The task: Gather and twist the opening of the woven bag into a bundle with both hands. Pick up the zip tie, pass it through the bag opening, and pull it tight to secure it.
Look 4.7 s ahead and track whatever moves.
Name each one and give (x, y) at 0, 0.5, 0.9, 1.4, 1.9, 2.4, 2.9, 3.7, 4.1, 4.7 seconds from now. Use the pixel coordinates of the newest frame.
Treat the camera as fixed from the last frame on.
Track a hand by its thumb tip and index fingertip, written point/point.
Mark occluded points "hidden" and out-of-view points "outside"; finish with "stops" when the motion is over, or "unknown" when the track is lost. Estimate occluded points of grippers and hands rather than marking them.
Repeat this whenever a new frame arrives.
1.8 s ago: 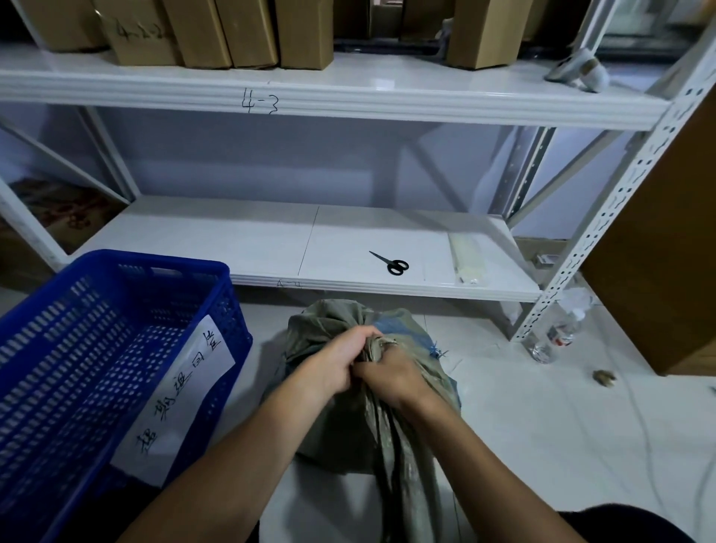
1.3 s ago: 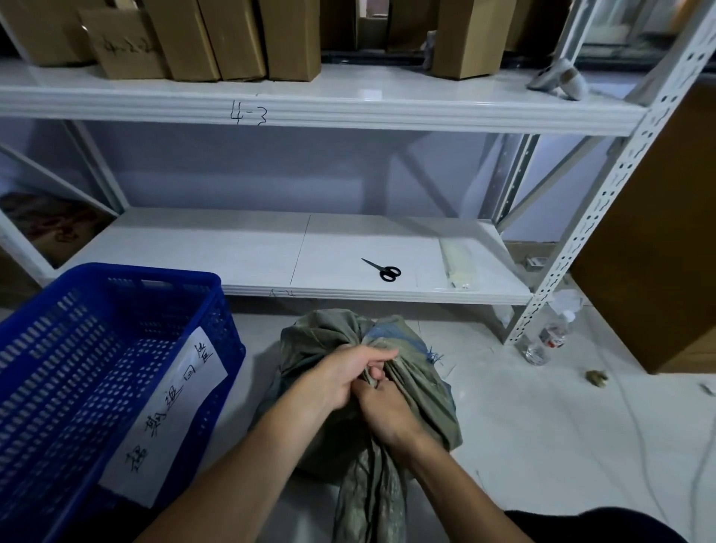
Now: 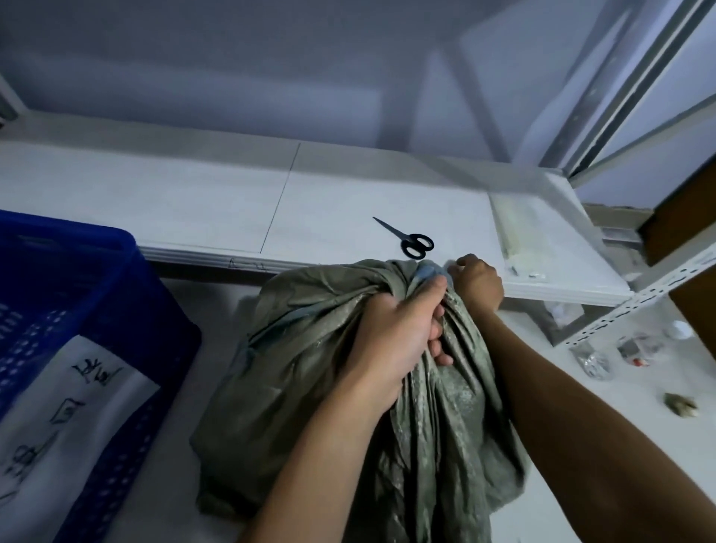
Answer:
green woven bag: (358, 403) (357, 398) (359, 400) (350, 517) outside outside outside outside outside outside
white zip tie: hidden hidden (454, 239) (508, 261) outside (327, 522) (336, 521) (589, 488) hidden outside
left hand: (446, 278)/(444, 314) (432, 293)/(428, 331) (427, 300)/(424, 340) (449, 398)/(429, 442) outside outside outside outside outside outside
right hand: (458, 265)/(462, 268) (462, 289)/(461, 282) (481, 268)/(478, 264) (619, 277)/(595, 273) outside outside outside outside unknown

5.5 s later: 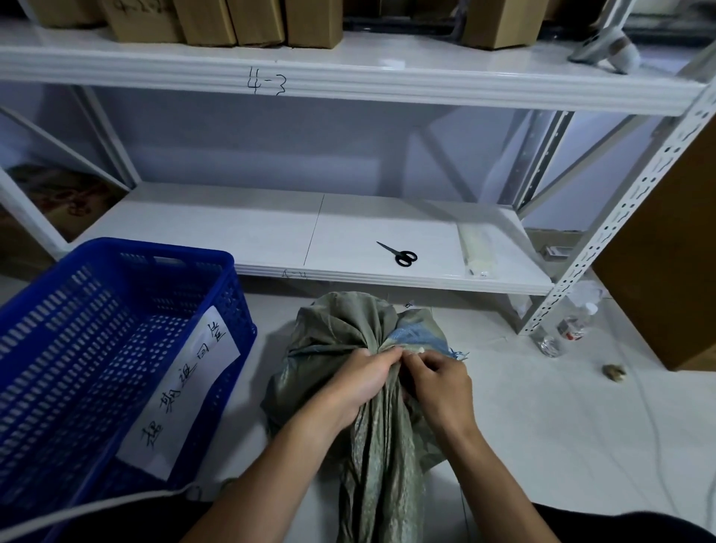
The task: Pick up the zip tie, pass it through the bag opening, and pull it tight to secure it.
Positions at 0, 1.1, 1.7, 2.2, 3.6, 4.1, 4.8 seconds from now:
green woven bag: (367, 386) (370, 390) (378, 387) (380, 383) (380, 379) (384, 373) (382, 372)
white zip tie: (405, 349) (345, 349) (344, 340) (383, 353) (389, 319) (398, 325) (397, 326)
left hand: (402, 346)/(405, 368) (385, 372)/(386, 381) (379, 353)/(373, 376) (376, 356)/(386, 335) (380, 329)/(387, 339) (388, 327)/(393, 329) (388, 329)/(391, 332)
right hand: (410, 350)/(402, 372) (375, 344)/(402, 362) (391, 352)/(414, 373) (393, 348)/(410, 371) (397, 337)/(398, 358) (410, 327)/(402, 335) (403, 329)/(397, 334)

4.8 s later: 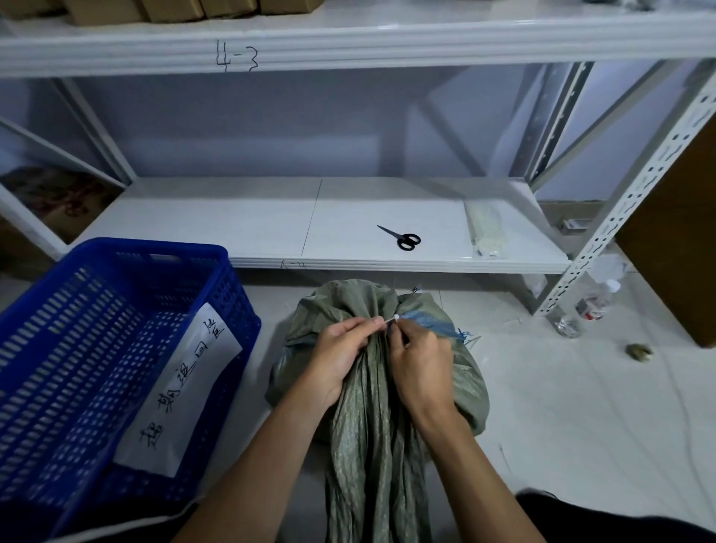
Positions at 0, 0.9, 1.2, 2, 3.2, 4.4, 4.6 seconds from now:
green woven bag: (376, 369) (378, 365) (376, 363) (372, 365) (378, 381) (366, 387) (365, 389)
white zip tie: (390, 319) (391, 313) (395, 314) (391, 307) (398, 315) (378, 337) (380, 341)
left hand: (381, 322)/(386, 326) (387, 317)/(389, 312) (386, 318)/(387, 315) (379, 313)/(379, 312) (401, 336)/(395, 356) (380, 380)/(384, 373) (371, 383)/(383, 383)
right hand: (397, 323)/(390, 328) (399, 307)/(396, 327) (401, 311)/(396, 326) (366, 352)/(395, 340) (395, 368)/(398, 352) (381, 359)/(380, 358) (380, 359)/(383, 357)

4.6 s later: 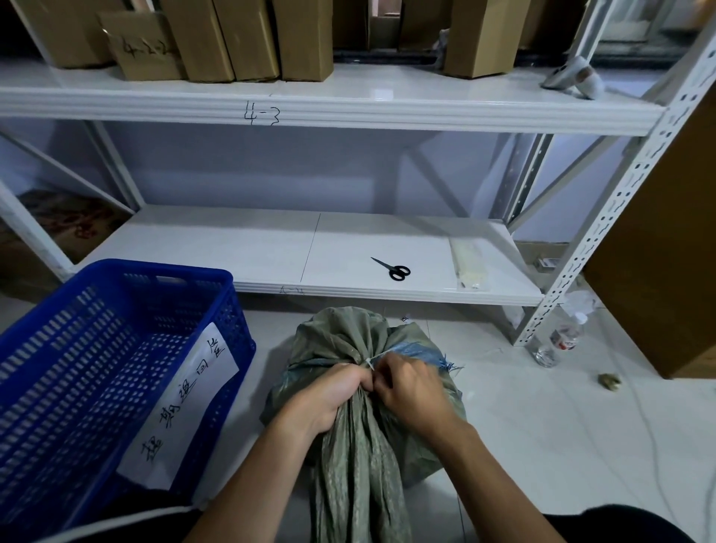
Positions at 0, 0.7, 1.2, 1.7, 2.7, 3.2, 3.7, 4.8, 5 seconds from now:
green woven bag: (364, 397) (364, 396) (364, 395) (366, 396) (365, 395) (369, 396) (371, 395) (367, 386) (366, 379)
white zip tie: (377, 356) (386, 356) (380, 360) (389, 352) (396, 348) (400, 350) (398, 353) (386, 323) (384, 309)
left hand: (369, 393)/(379, 392) (381, 361)/(395, 382) (372, 345)/(369, 366) (383, 355)/(391, 354) (374, 360)/(379, 360) (377, 362)/(379, 365) (376, 361)/(379, 363) (385, 348)/(387, 341) (385, 323)/(388, 319)
right hand: (377, 371)/(379, 371) (380, 354)/(380, 374) (392, 347)/(390, 371) (393, 338)/(395, 362) (387, 350)/(390, 371) (391, 354)/(388, 378) (395, 354)/(393, 374) (379, 360)/(390, 355) (393, 322)/(394, 329)

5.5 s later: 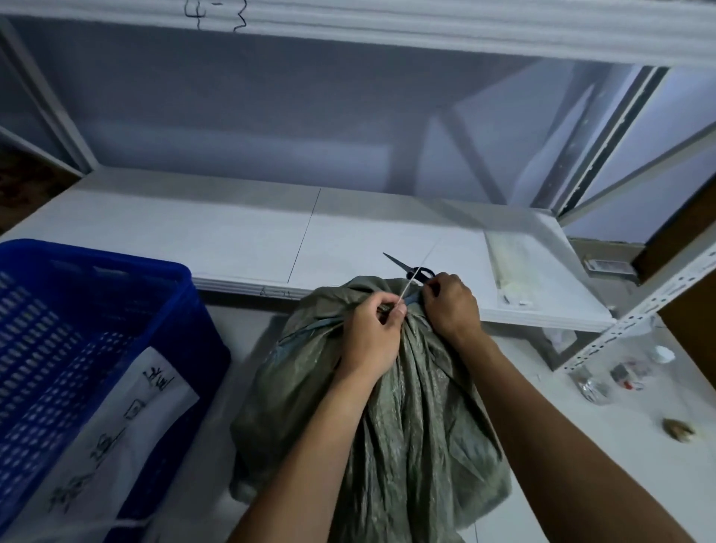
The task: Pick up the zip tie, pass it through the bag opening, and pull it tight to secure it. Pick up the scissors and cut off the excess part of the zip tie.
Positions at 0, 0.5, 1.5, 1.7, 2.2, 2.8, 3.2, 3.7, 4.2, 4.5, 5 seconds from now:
green woven bag: (375, 397) (369, 385) (373, 484) (374, 530) (362, 532) (357, 531) (355, 529) (357, 526) stops
white zip tie: (411, 282) (414, 283) (405, 363) (391, 392) (414, 418) (431, 421) (428, 413) (428, 412) (438, 427) (431, 441) (429, 445)
black scissors: (415, 272) (410, 270) (513, 360) (496, 473) outside (431, 521) (424, 523) (423, 518) (420, 509) (424, 511) (420, 516)
left hand: (403, 303)/(404, 304) (401, 310)/(402, 314) (394, 384)/(401, 383) (379, 422)/(388, 414) (388, 466)/(382, 449) (391, 467)/(376, 457) (391, 465)/(377, 459) (391, 466)/(378, 460) (389, 463)/(376, 462) stops
right hand: (428, 286)/(430, 287) (415, 274)/(428, 273) (531, 392)/(533, 405) (498, 480)/(529, 511) outside (418, 523)/outside (413, 531)/outside (417, 521)/outside (415, 516)/outside (425, 516)/outside (416, 526)/outside

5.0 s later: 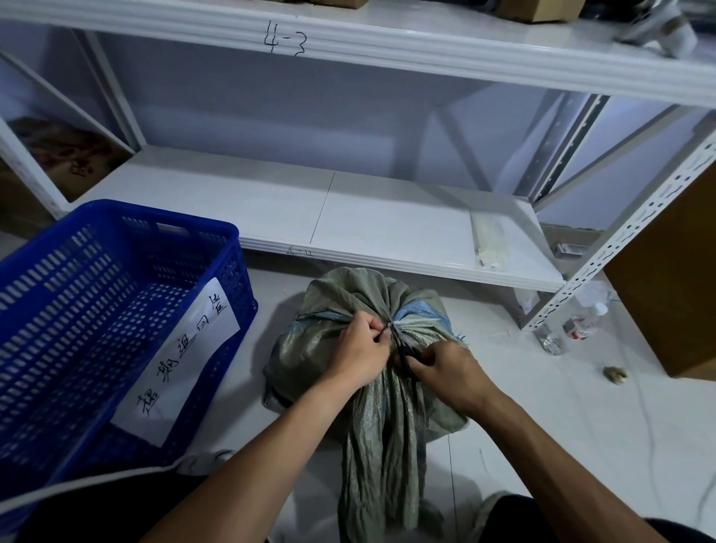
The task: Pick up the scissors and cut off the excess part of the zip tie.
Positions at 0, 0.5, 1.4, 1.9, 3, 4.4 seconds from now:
white zip tie: (412, 320) (415, 304) (407, 308) (406, 301) (394, 274) (398, 269)
black scissors: (404, 346) (403, 341) (405, 345) (406, 342) (401, 326) (410, 311)
left hand: (387, 329)/(381, 328) (387, 330)/(382, 330) (383, 330)/(377, 329) (382, 334)/(380, 329) (398, 279)/(393, 280) (404, 252)/(404, 259)
right hand: (402, 354)/(432, 379) (399, 346)/(430, 370) (391, 343)/(406, 370) (392, 335)/(399, 363) (393, 331)/(418, 340) (405, 318)/(427, 322)

